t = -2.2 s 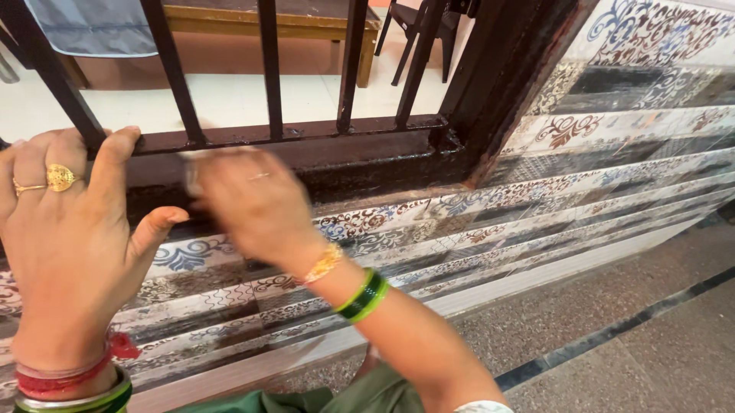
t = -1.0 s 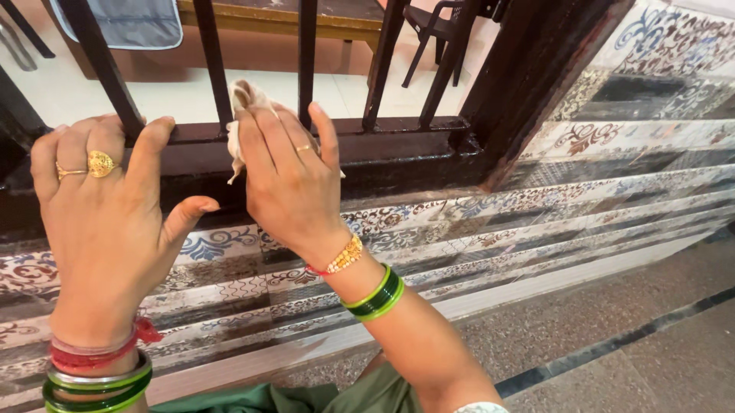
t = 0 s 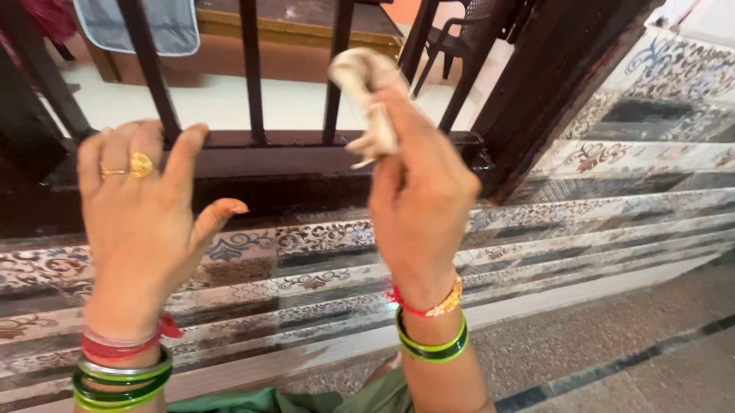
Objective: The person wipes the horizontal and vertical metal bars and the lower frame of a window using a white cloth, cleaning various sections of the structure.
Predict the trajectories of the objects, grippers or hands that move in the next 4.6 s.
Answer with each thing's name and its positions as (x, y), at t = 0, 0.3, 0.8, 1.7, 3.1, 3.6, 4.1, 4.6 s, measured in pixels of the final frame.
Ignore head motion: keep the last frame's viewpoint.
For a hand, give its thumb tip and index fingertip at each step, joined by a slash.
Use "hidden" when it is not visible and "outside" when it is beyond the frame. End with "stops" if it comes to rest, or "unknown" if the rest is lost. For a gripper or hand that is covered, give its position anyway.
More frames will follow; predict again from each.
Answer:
white cleaning cloth: (367, 101) (333, 131) (328, 144) (336, 145) (399, 144) (433, 141) (457, 144) (290, 200)
left hand: (253, 197)/(194, 129) (252, 196)/(192, 126) (253, 196)/(190, 125) (247, 199)/(187, 125) (248, 198)/(188, 133) (249, 198)/(185, 135) (249, 204)/(187, 133) (304, 253)/(271, 208)
right hand: (394, 143)/(383, 91) (355, 150)/(343, 126) (357, 166)/(345, 119) (356, 161)/(340, 128) (416, 155)/(404, 134) (459, 143)/(442, 129) (460, 151)/(449, 141) (311, 198)/(317, 171)

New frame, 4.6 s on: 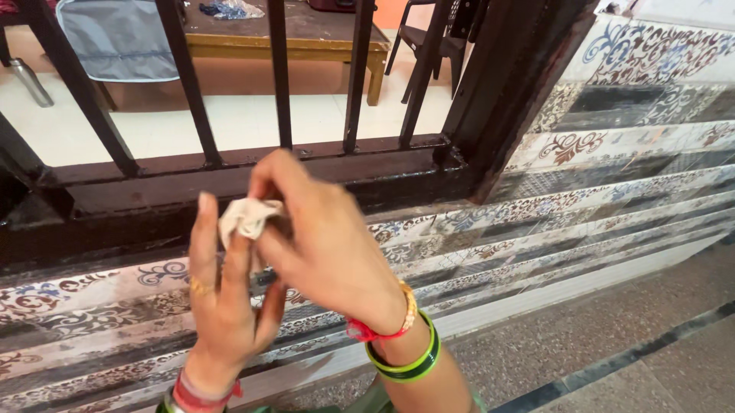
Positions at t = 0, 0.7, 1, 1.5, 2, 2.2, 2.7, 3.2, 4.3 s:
white cleaning cloth: (247, 220) (178, 66) (195, 150) (200, 161) (198, 163) (197, 158) (200, 161) (173, 165) (78, 145)
left hand: (272, 271)/(228, 230) (181, 92)/(140, 23) (183, 160)/(172, 126) (187, 164)/(184, 132) (232, 193)/(184, 172) (255, 194)/(179, 157) (205, 171)/(182, 146) (231, 195)/(189, 158) (63, 182)/(95, 161)
right hand: (264, 217)/(266, 191) (329, 125)/(363, 75) (321, 134)/(355, 80) (322, 134)/(358, 83) (324, 135)/(358, 83) (325, 134)/(358, 79) (327, 135)/(357, 81) (325, 133)/(362, 72) (338, 135)/(349, 125)

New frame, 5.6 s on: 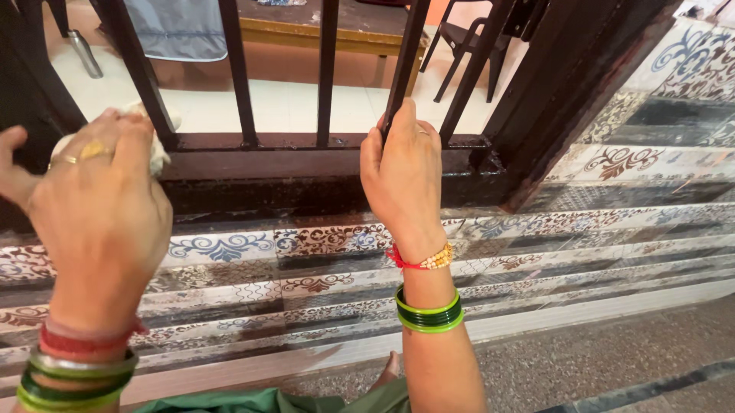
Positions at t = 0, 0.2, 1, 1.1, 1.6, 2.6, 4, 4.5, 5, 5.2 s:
white cleaning cloth: (126, 135) (129, 136) (208, 131) (198, 132) (207, 130) (281, 129) (311, 142) (301, 127) (315, 143) (311, 140)
left hand: (132, 166)/(134, 150) (135, 166)/(138, 147) (232, 158)/(235, 133) (237, 157)/(233, 135) (208, 146)/(226, 121) (291, 159)/(294, 135) (308, 150)/(310, 126) (312, 149)/(315, 127) (326, 164)/(304, 119) (327, 170)/(305, 124)
right hand: (375, 129)/(387, 121) (374, 129)/(386, 121) (373, 129)/(385, 122) (373, 129)/(384, 120) (374, 130)/(386, 121) (374, 131)/(396, 104) (375, 129)/(389, 118) stops

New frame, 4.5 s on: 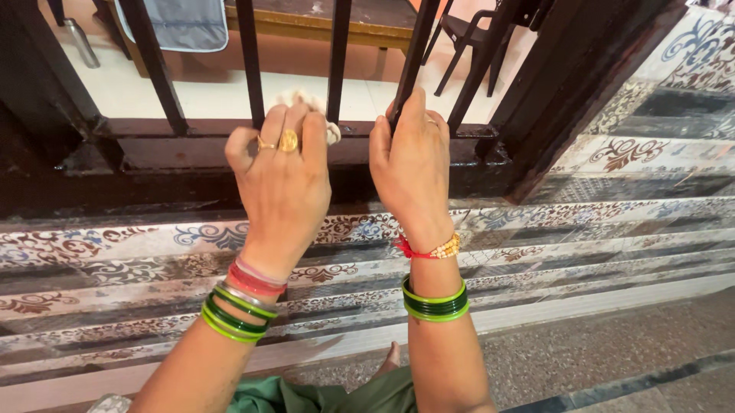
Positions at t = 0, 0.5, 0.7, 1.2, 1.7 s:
white cleaning cloth: (305, 115) (320, 132) (316, 129) (308, 123) (326, 124)
left hand: (317, 137)/(320, 116) (331, 154)/(308, 107) (332, 159)/(310, 112) (308, 150)/(317, 121) (363, 144)/(368, 119)

